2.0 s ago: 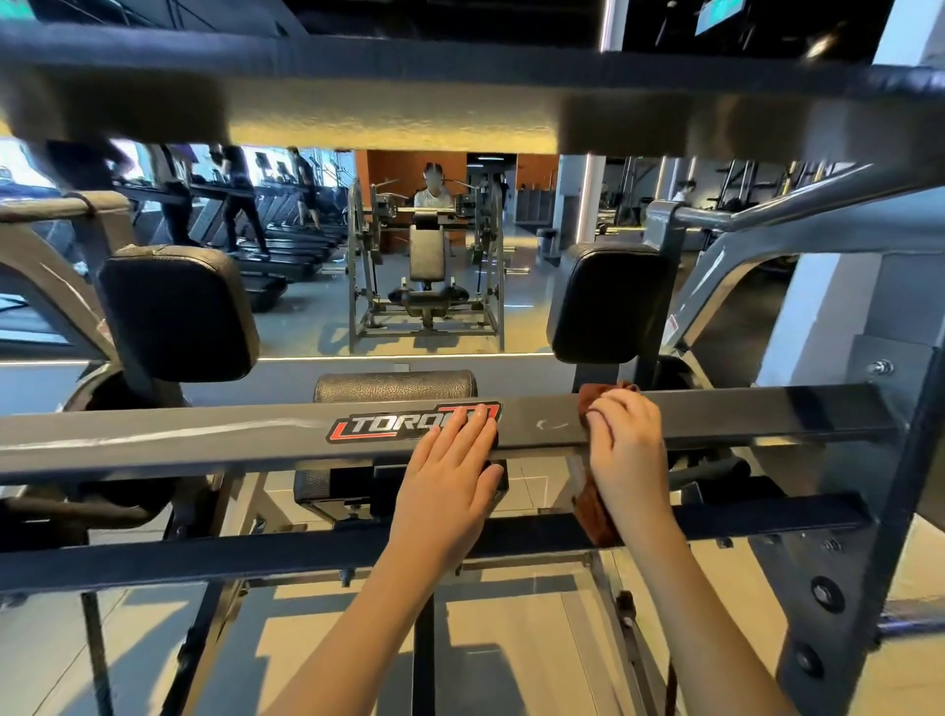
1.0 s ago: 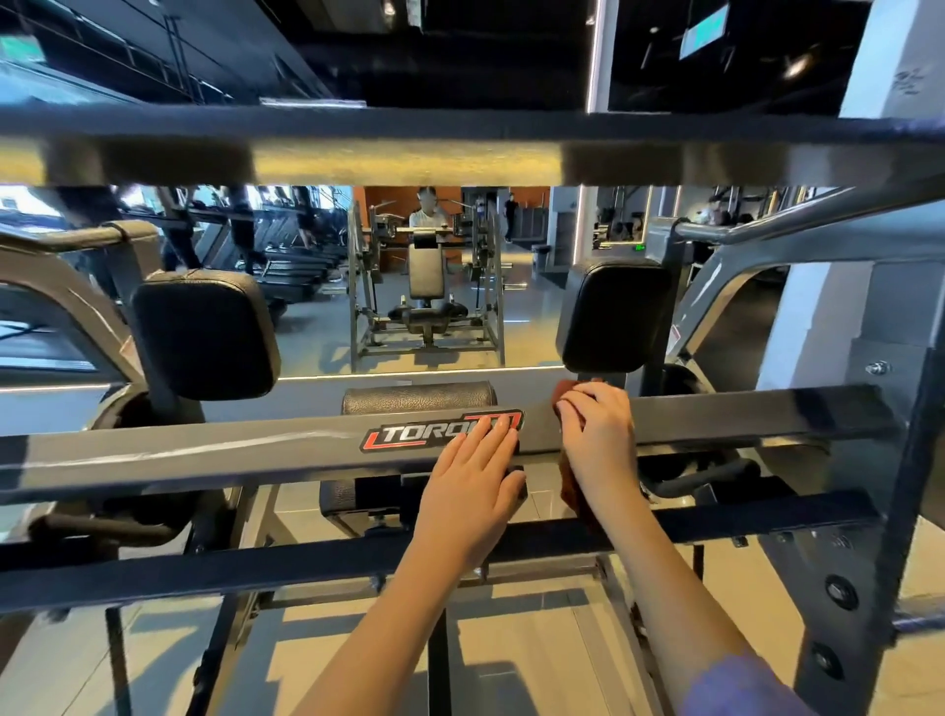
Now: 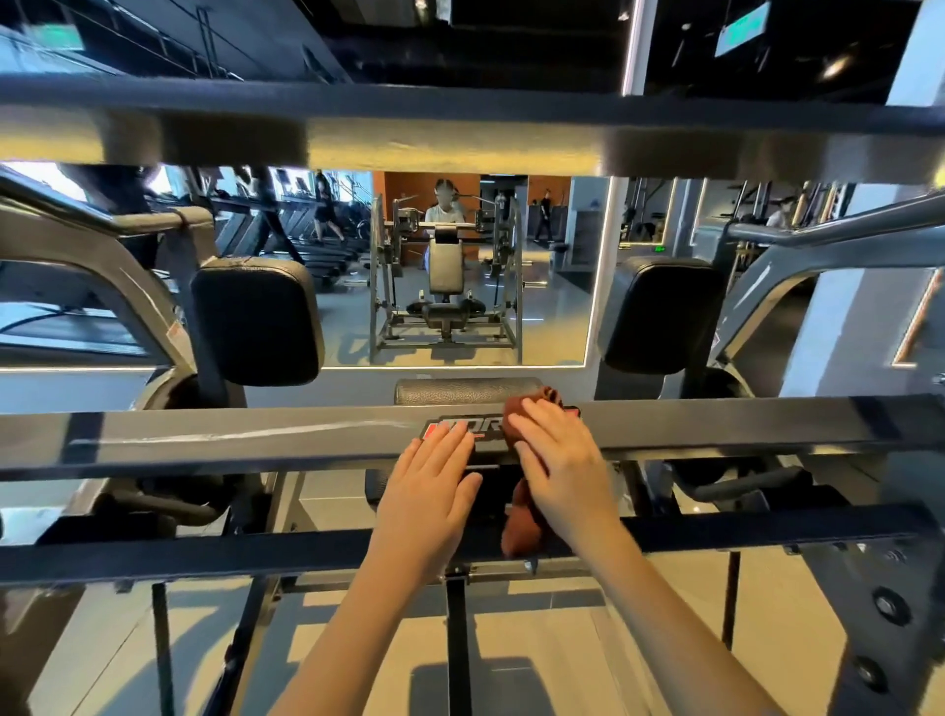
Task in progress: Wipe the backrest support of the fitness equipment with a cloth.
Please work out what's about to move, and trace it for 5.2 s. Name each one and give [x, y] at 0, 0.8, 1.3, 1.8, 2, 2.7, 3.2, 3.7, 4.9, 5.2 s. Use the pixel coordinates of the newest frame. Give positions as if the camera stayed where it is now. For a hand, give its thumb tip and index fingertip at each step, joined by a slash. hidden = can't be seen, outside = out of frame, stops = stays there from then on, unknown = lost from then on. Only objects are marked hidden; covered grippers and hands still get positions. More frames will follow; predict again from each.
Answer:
reddish-brown cloth: [523, 458] [514, 417] [446, 420] [379, 417] [388, 424] [318, 423] [286, 424] [308, 433] [284, 425] [315, 424]
left hand: [477, 473]/[471, 420] [415, 474]/[425, 422] [357, 471]/[346, 432] [356, 467]/[347, 424] [345, 470]/[343, 430] [271, 479]/[284, 428] [232, 480]/[257, 432] [227, 486]/[253, 436] [171, 482]/[196, 438] [172, 486]/[189, 439]
right hand: [522, 442]/[513, 413] [503, 410]/[510, 356] [440, 441]/[439, 393] [377, 430]/[377, 396] [391, 444]/[389, 411] [320, 436]/[325, 402] [286, 441]/[293, 411] [308, 455]/[314, 424] [279, 442]/[293, 416] [321, 434]/[329, 407]

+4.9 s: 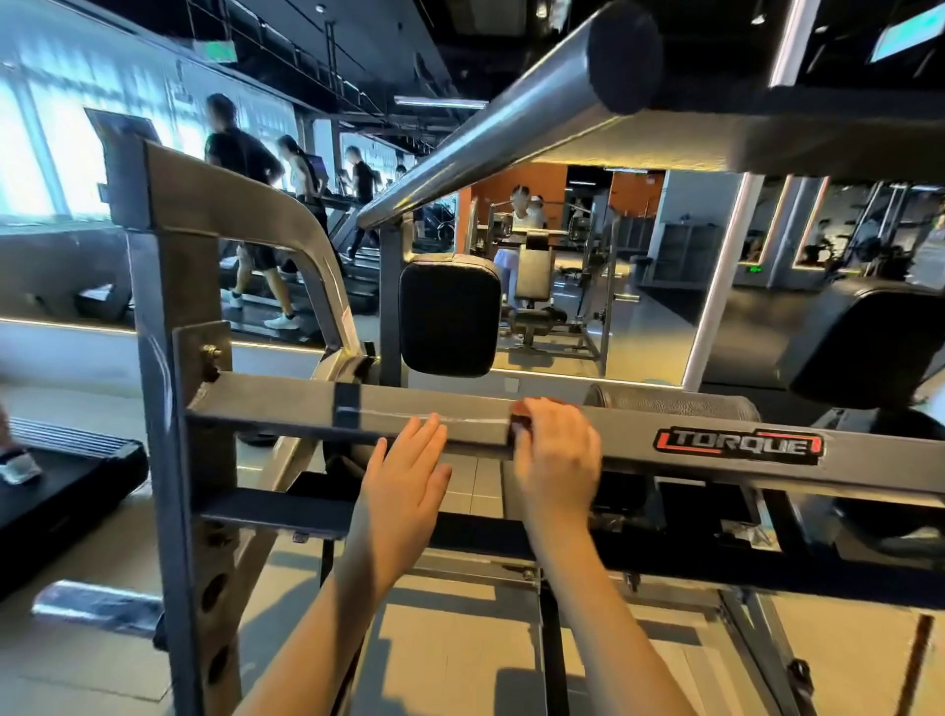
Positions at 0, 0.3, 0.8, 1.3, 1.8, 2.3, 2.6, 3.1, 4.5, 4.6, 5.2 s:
reddish-brown cloth: [523, 416] [546, 419] [496, 400] [477, 432] [440, 405] [373, 412] [370, 393] [346, 426] [384, 405] [394, 392] [420, 401]
left hand: [442, 456]/[440, 418] [446, 460]/[441, 418] [447, 459]/[445, 414] [424, 456]/[425, 414] [345, 449]/[382, 413] [274, 436]/[306, 391] [278, 432]/[305, 391] [271, 435]/[305, 394] [256, 421]/[307, 391] [264, 425]/[310, 387] [331, 428]/[364, 415]
right hand: [518, 431]/[530, 409] [551, 429]/[560, 403] [495, 400]/[501, 378] [472, 451]/[484, 419] [449, 401]/[456, 373] [370, 418]/[384, 392] [358, 385]/[376, 357] [336, 433]/[350, 408] [380, 393]/[398, 378] [391, 383]/[408, 370] [420, 389]/[436, 375]

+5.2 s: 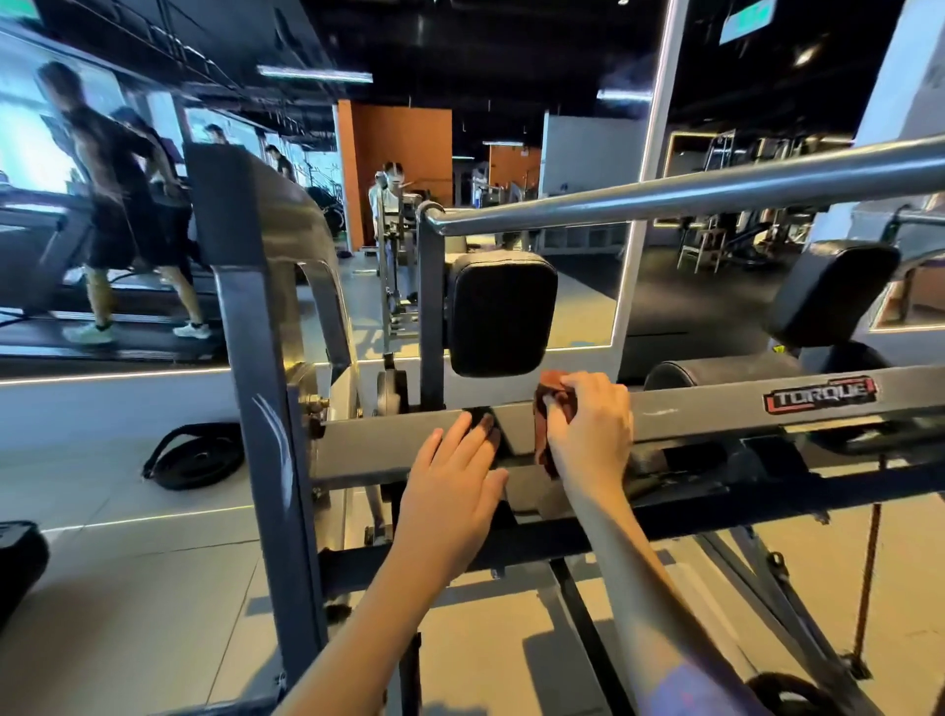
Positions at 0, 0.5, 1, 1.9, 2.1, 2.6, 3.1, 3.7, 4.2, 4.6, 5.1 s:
reddish-brown cloth: [552, 412] [567, 429] [600, 428] [633, 404] [643, 417] [680, 402] [685, 431] [638, 431] [631, 418] [617, 421] [547, 419]
left hand: [500, 461]/[498, 439] [523, 463]/[519, 424] [540, 450]/[529, 406] [572, 450]/[563, 401] [573, 438]/[566, 391] [613, 455]/[597, 422] [606, 444]/[586, 437] [612, 459]/[602, 410] [561, 455]/[543, 414] [520, 468]/[516, 438] [466, 467]/[462, 436]
right hand: [550, 400]/[563, 383] [559, 426]/[577, 404] [595, 423]/[613, 405] [626, 397]/[642, 381] [636, 409]/[654, 396] [676, 392]/[690, 376] [676, 419]/[695, 405] [630, 425]/[647, 410] [623, 410]/[635, 388] [614, 413]/[624, 388] [544, 423]/[554, 390]

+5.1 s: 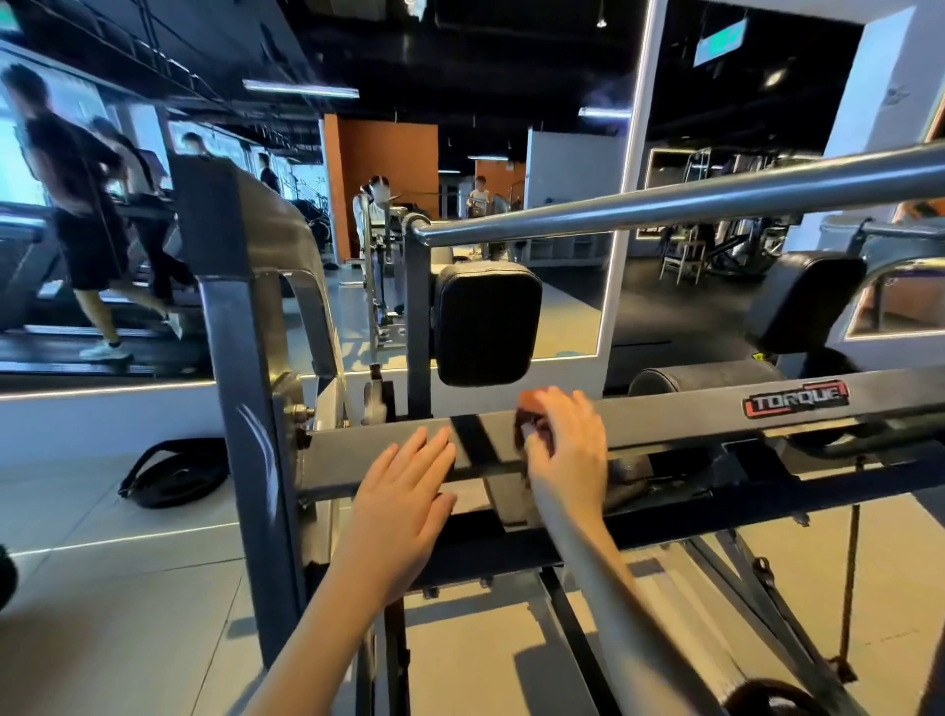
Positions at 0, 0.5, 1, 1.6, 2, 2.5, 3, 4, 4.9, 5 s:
reddish-brown cloth: [532, 425] [456, 458] [401, 450] [323, 465] [286, 421] [265, 423] [251, 489] [245, 396] [255, 431] [260, 502]
left hand: [452, 475]/[447, 444] [403, 504]/[407, 468] [326, 518]/[331, 465] [267, 507]/[228, 444] [212, 464]/[210, 406] [180, 446]/[238, 406] [165, 442]/[236, 405] [139, 435]/[236, 404] [141, 441]/[241, 407] [135, 443]/[239, 406]
right hand: [528, 429]/[538, 397] [449, 474]/[457, 433] [404, 441]/[412, 408] [327, 472]/[332, 437] [287, 413]/[302, 382] [264, 429]/[274, 399] [230, 496]/[243, 466] [247, 371]/[268, 351] [258, 420]/[280, 396] [254, 499]/[278, 470]

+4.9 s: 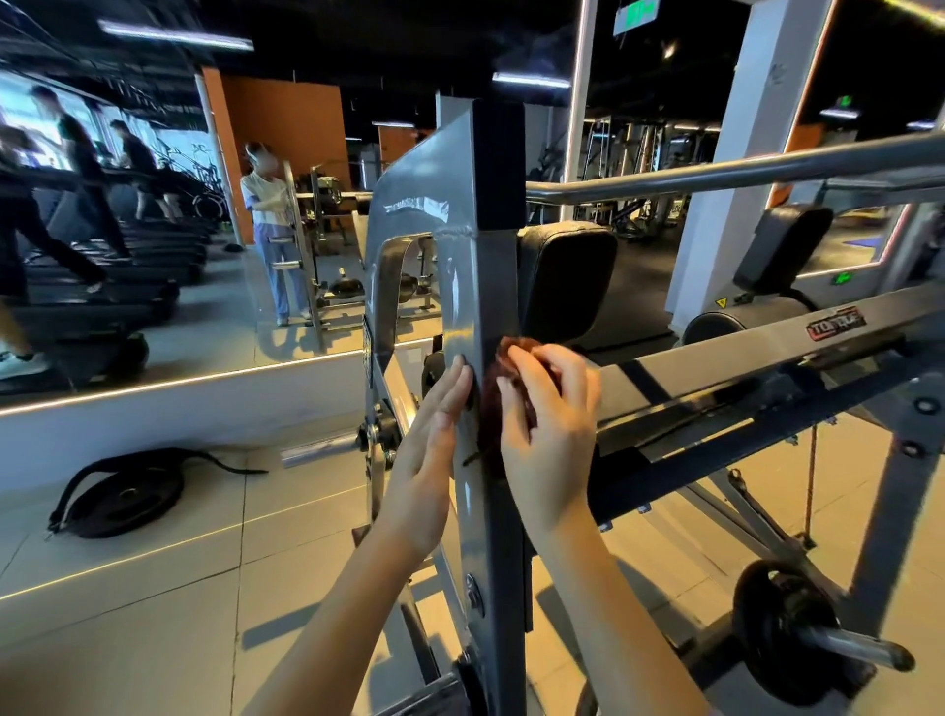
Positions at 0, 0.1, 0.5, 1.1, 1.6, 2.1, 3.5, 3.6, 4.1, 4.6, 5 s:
reddish-brown cloth: [503, 391] [510, 460] [524, 462] [509, 469] [510, 471] [516, 456] [511, 447] [501, 503] [503, 498] [503, 498] [490, 502]
left hand: [452, 407]/[468, 372] [451, 409]/[470, 371] [459, 417]/[469, 372] [460, 453]/[471, 400] [464, 463]/[475, 416] [462, 474]/[475, 431] [462, 472]/[477, 429] [461, 474]/[477, 431] [442, 465]/[470, 424] [422, 423]/[448, 376] [425, 431]/[450, 386]
right hand: [513, 379]/[518, 355] [508, 457]/[513, 428] [522, 457]/[528, 427] [510, 467]/[517, 434] [517, 457]/[523, 427] [512, 458]/[520, 431] [512, 462]/[523, 424] [494, 515]/[501, 474] [494, 504]/[511, 464] [503, 496]/[518, 466] [495, 494]/[523, 466]

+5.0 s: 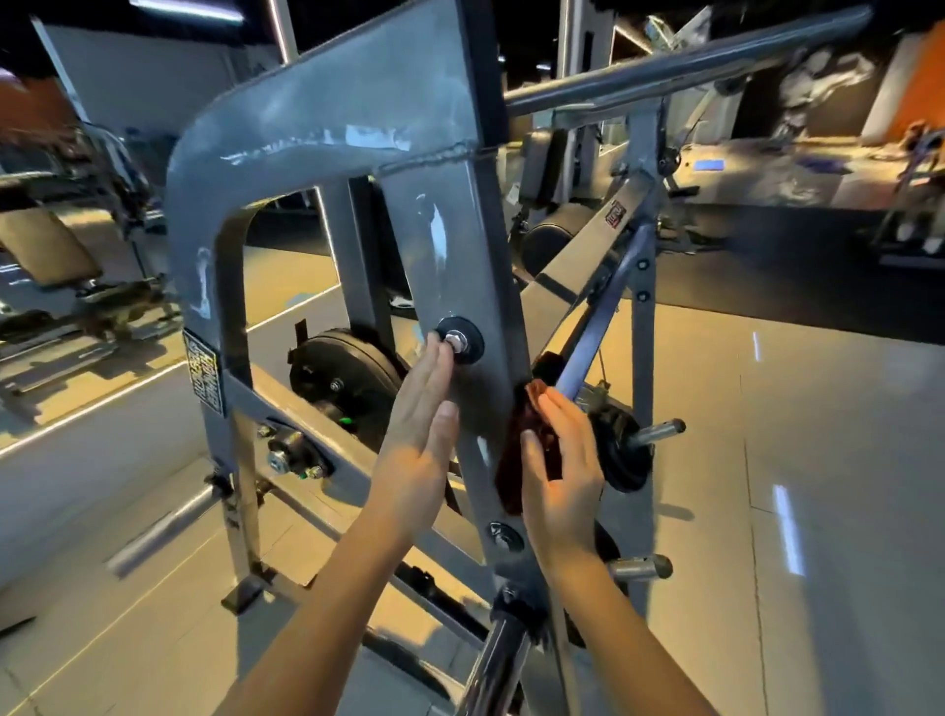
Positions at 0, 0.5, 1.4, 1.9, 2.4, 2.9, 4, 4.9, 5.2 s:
reddish-brown cloth: [527, 437] [525, 463] [486, 456] [487, 476] [469, 480] [466, 474] [469, 483] [486, 480] [494, 494]
left hand: [453, 398]/[446, 343] [463, 434]/[460, 382] [439, 438]/[463, 391] [432, 429]/[462, 384] [431, 430]/[466, 386] stops
right hand: [530, 427]/[540, 391] [533, 451]/[546, 413] [473, 465]/[491, 438] [481, 477]/[499, 460] [477, 477]/[498, 462] [484, 469]/[502, 456] [481, 478]/[497, 466] [497, 465]/[521, 469] [505, 482]/[533, 487]

